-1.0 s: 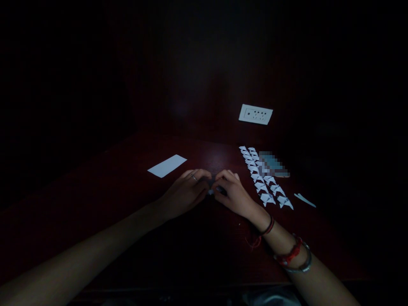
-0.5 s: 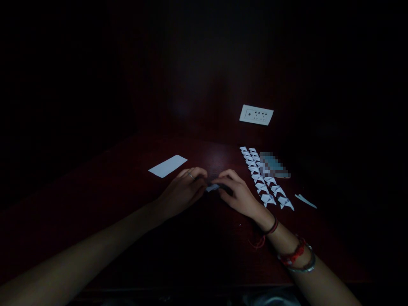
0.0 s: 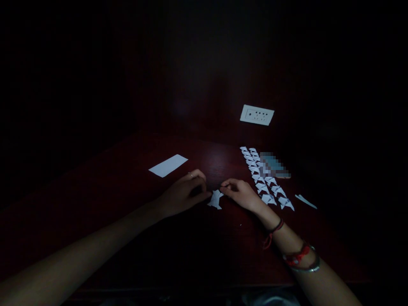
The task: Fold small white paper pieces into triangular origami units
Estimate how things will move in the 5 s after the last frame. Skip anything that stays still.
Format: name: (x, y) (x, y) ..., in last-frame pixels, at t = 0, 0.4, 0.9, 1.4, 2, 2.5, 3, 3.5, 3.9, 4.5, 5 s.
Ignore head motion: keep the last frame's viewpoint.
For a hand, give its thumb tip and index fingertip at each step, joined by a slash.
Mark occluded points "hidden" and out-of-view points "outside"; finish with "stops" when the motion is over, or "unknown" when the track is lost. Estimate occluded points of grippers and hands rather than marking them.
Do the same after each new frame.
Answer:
small folded white origami piece: (215, 199) (214, 200) (205, 199) (203, 204) (215, 198) (254, 192) (297, 213) (274, 211) (279, 214) stops
white rectangular paper sheet: (168, 166) (168, 166) (168, 166) (168, 166) (168, 166) (168, 166) (168, 166) (168, 166) (170, 164) (190, 171) (210, 187)
left hand: (210, 195)/(207, 194) (211, 197)/(207, 198) (197, 188)/(203, 191) (190, 181)/(198, 183) (194, 180)/(203, 182) (215, 183)/(223, 183) (266, 199)/(275, 202) (232, 188)/(238, 190) (172, 171)/(169, 162) (174, 176)/(186, 161) (193, 183)/(198, 175)
right hand: (221, 190)/(220, 189) (220, 195)/(216, 185) (221, 192)/(214, 185) (211, 206)/(208, 201) (220, 210)/(212, 188) (270, 200)/(263, 191) (324, 225)/(313, 213) (299, 221)/(289, 207) (202, 185)/(198, 177) (203, 172)/(195, 166) (223, 187)/(222, 173)

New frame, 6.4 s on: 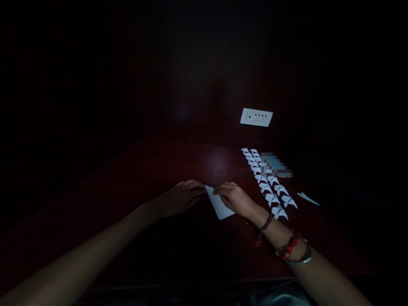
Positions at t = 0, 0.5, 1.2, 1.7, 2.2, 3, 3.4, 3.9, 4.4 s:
white rectangular paper sheet: (221, 205) (220, 205) (220, 204) (219, 204) (221, 204) (220, 204) (220, 203) (215, 192) (218, 194)
left hand: (200, 198)/(210, 193) (200, 198)/(213, 190) (198, 199)/(210, 192) (198, 198)/(209, 192) (197, 198)/(209, 193) (197, 198)/(208, 192) (196, 198)/(208, 193) (202, 202)/(205, 203) (208, 206)/(216, 202)
right hand: (222, 196)/(213, 196) (220, 198)/(211, 198) (218, 199)/(211, 198) (217, 201)/(211, 199) (220, 188)/(210, 188) (216, 192)/(214, 191) (230, 199)/(228, 200) (224, 188)/(226, 180) (224, 192)/(222, 185)

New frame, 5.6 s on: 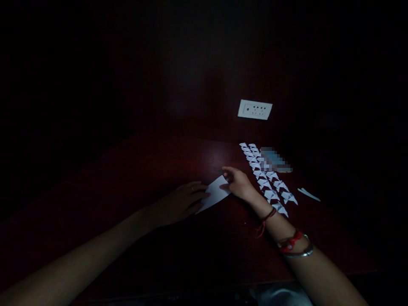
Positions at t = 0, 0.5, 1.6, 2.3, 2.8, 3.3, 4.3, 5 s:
white rectangular paper sheet: (214, 193) (209, 201) (205, 201) (209, 201) (209, 200) (209, 199) (202, 208) (201, 204)
left hand: (202, 204)/(211, 196) (201, 203)/(210, 195) (197, 204)/(209, 192) (199, 205)/(211, 195) (196, 204)/(209, 195) (196, 203)/(208, 194) (200, 188)/(202, 193) (197, 186)/(196, 191)
right hand: (221, 188)/(220, 171) (222, 196)/(213, 196) (224, 204)/(211, 206) (220, 195)/(210, 194) (230, 197)/(225, 201) (230, 191)/(222, 190) (213, 192)/(211, 196) (215, 189)/(211, 190)

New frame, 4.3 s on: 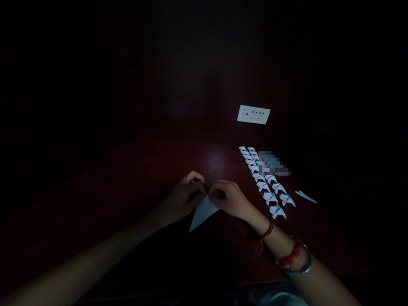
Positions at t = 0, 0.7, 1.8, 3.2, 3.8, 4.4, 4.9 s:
white rectangular paper sheet: (204, 211) (203, 207) (212, 196) (213, 203) stops
left hand: (202, 192)/(204, 196) (200, 190)/(199, 195) (198, 185)/(199, 189) (198, 206)/(212, 202) stops
right hand: (214, 196)/(212, 199) (216, 192)/(212, 194) (214, 196)/(215, 190) (221, 196)/(214, 195) (221, 203)/(214, 207) (221, 204)/(215, 207) (222, 212)/(217, 214)

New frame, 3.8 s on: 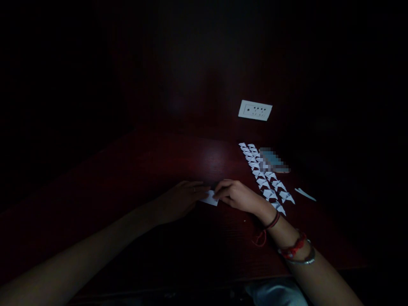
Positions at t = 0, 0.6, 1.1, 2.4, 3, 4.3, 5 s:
white rectangular paper sheet: (210, 198) (211, 198) (210, 197) (212, 198) (211, 195) (217, 192) (217, 194)
left hand: (195, 201)/(210, 195) (196, 200)/(210, 195) (193, 200)/(209, 195) (195, 200)/(210, 195) (193, 199)/(209, 195) (204, 208)/(215, 199) (204, 207)/(215, 198)
right hand: (221, 197)/(213, 201) (221, 199)/(214, 201) (221, 206)/(215, 208) (218, 194)/(214, 198) (227, 193)/(224, 197) (219, 188)/(219, 178) (221, 186)/(215, 186)

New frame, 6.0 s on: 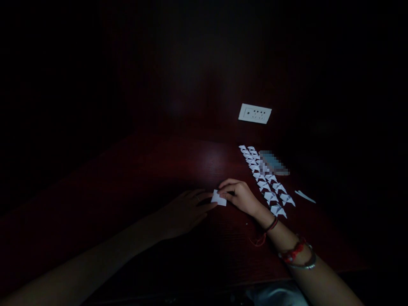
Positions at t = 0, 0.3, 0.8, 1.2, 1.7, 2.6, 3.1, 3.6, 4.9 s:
white rectangular paper sheet: (219, 198) (218, 199) (218, 199) (219, 199) (219, 199) (219, 197) (210, 195) (210, 197) (213, 194)
left hand: (206, 214)/(217, 205) (206, 214)/(218, 205) (206, 214)/(218, 205) (206, 214)/(216, 204) (209, 212)/(218, 201) (208, 208)/(215, 203) (207, 189)/(208, 193) (208, 190)/(205, 197) (203, 197)/(212, 185)
right hand: (222, 194)/(216, 194) (221, 195)/(215, 198) (221, 197)/(215, 201) (222, 198)/(216, 197) (222, 198)/(217, 195) (223, 194)/(220, 191) (215, 192)/(214, 191) (220, 192)/(217, 194) (220, 195)/(219, 186)

